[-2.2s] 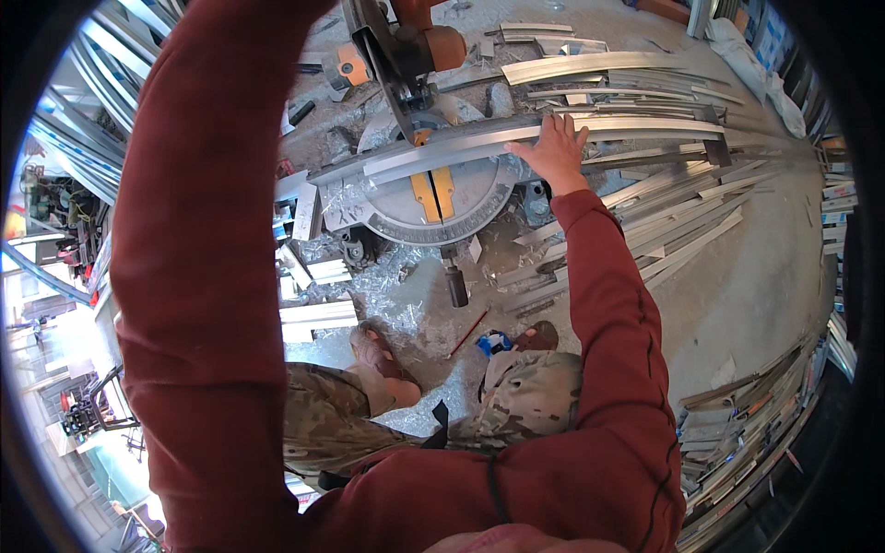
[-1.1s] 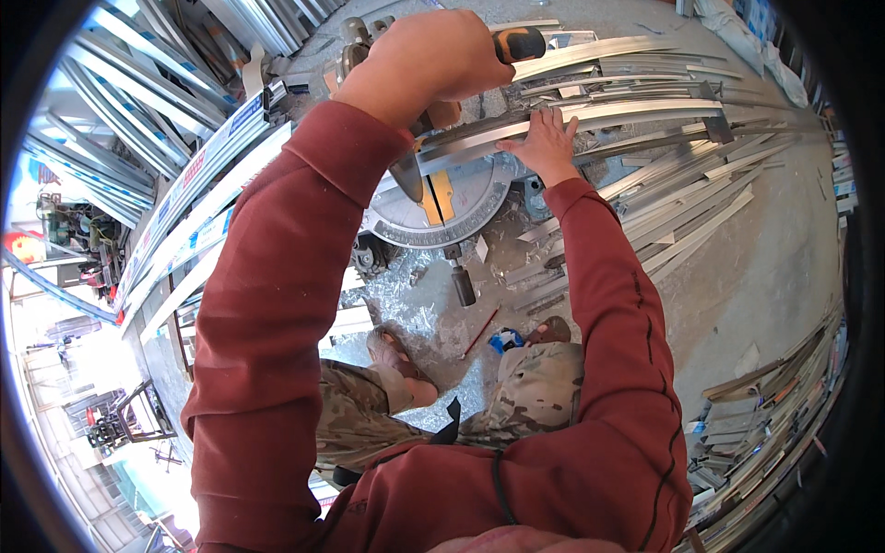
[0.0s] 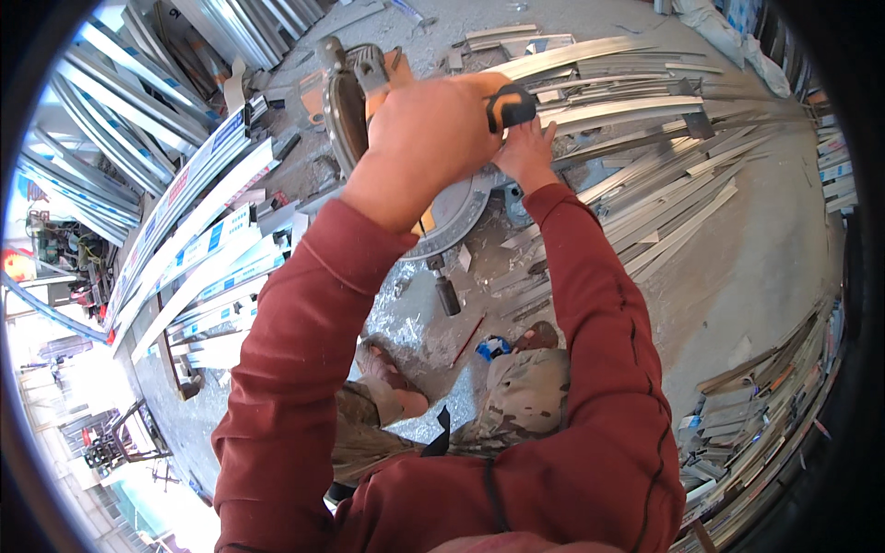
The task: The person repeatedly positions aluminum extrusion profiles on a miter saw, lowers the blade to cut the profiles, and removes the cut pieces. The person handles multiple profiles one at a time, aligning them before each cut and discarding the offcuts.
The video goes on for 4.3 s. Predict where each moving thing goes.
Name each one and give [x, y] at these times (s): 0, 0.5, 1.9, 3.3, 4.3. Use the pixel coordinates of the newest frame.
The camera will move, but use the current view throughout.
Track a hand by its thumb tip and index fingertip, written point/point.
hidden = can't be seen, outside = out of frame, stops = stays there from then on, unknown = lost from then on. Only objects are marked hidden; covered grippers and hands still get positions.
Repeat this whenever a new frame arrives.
orange miter saw head with handle: [371, 108] [391, 118] [400, 149] [360, 65] [360, 65]
long gray aluminum profile: [556, 119] [566, 115] [561, 118] [542, 185] [463, 374]
short aluminum offcut: hidden hidden hidden [343, 185] [306, 176]
left hand: [490, 127]/[494, 99] [499, 172]/[470, 151] [497, 227]/[492, 209] [325, 224]/[298, 212] [360, 288]/[401, 288]
right hand: [480, 150]/[515, 117] [498, 156]/[513, 123] [496, 146]/[513, 119] [545, 201]/[525, 176] [397, 342]/[431, 262]

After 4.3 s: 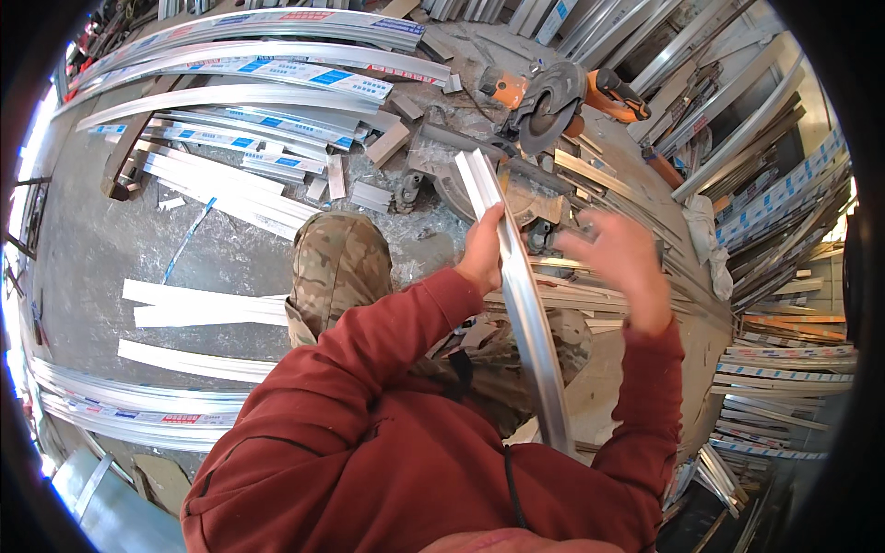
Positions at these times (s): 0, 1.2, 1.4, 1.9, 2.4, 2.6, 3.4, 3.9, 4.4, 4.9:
orange miter saw head with handle: [560, 104] [554, 130] [555, 133] [552, 138] stops
long gray aluminum profile: [523, 297] [514, 311] stops
left hand: [499, 204]/[520, 223] [512, 232]/[533, 267] [506, 229]/[528, 265] stops
right hand: [571, 237]/[596, 218] [592, 119]/[607, 146] [593, 120]/[610, 150] [589, 131]/[605, 159] [588, 135]/[603, 161] stops

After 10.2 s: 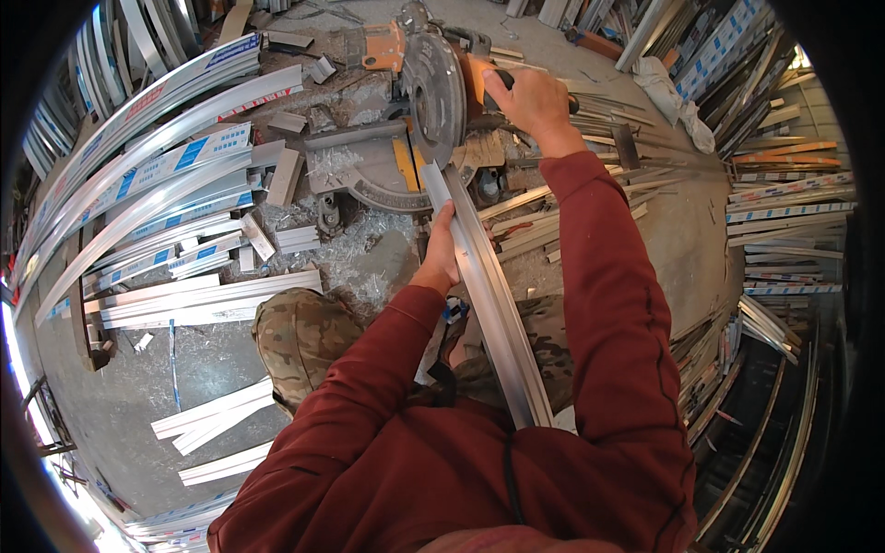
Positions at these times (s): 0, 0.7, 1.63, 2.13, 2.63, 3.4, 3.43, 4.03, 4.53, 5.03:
left hand: [445, 200]/[482, 223] [446, 217]/[475, 232] [467, 234]/[473, 236] [455, 226]/[460, 227] [459, 226]/[461, 228] [456, 220]/[463, 222] [456, 220]/[463, 221] [466, 233]/[471, 234] stops
right hand: [484, 76]/[510, 90] [481, 47]/[517, 71] [483, 61]/[517, 80] [486, 75]/[515, 88] [487, 77]/[516, 92] [489, 83]/[508, 93] [489, 84]/[508, 93] [487, 83]/[505, 91] [490, 89]/[501, 87] [490, 91]/[502, 88]

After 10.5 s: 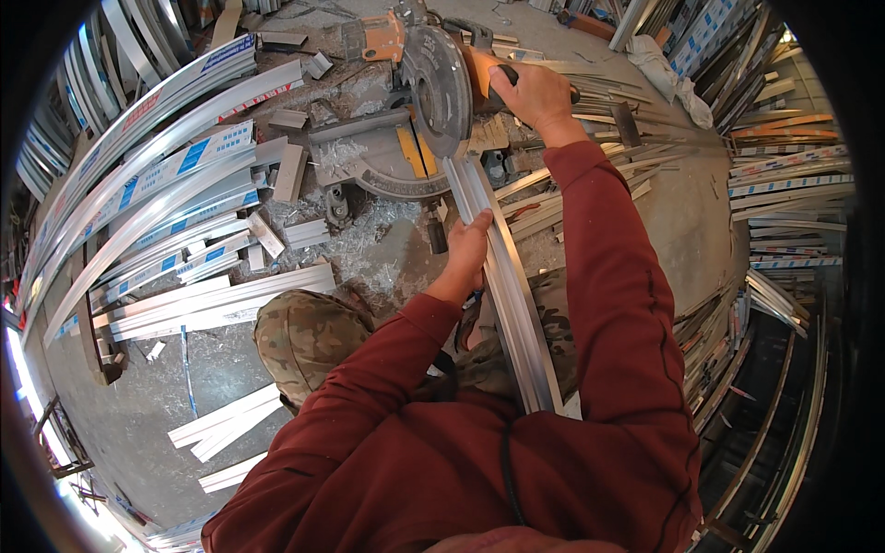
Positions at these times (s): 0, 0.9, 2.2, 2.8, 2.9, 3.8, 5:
orange miter saw head with handle: [444, 86] [443, 80] [440, 64] stops
long gray aluminum profile: [509, 285] [510, 282] [777, 252] [651, 226] [641, 225] [615, 210] [602, 297]
left hand: [485, 211]/[489, 210] [484, 212]/[485, 212] [436, 254]/[469, 217] [493, 275]/[496, 252] [494, 284]/[499, 266] [613, 441]/[605, 337] [548, 400]/[620, 281]
right hand: [492, 72]/[500, 64] [489, 61]/[508, 67] [806, 262]/[806, 231] [722, 227]/[716, 206] [710, 226]/[704, 206] [672, 236]/[659, 214] [578, 339]/[597, 309]

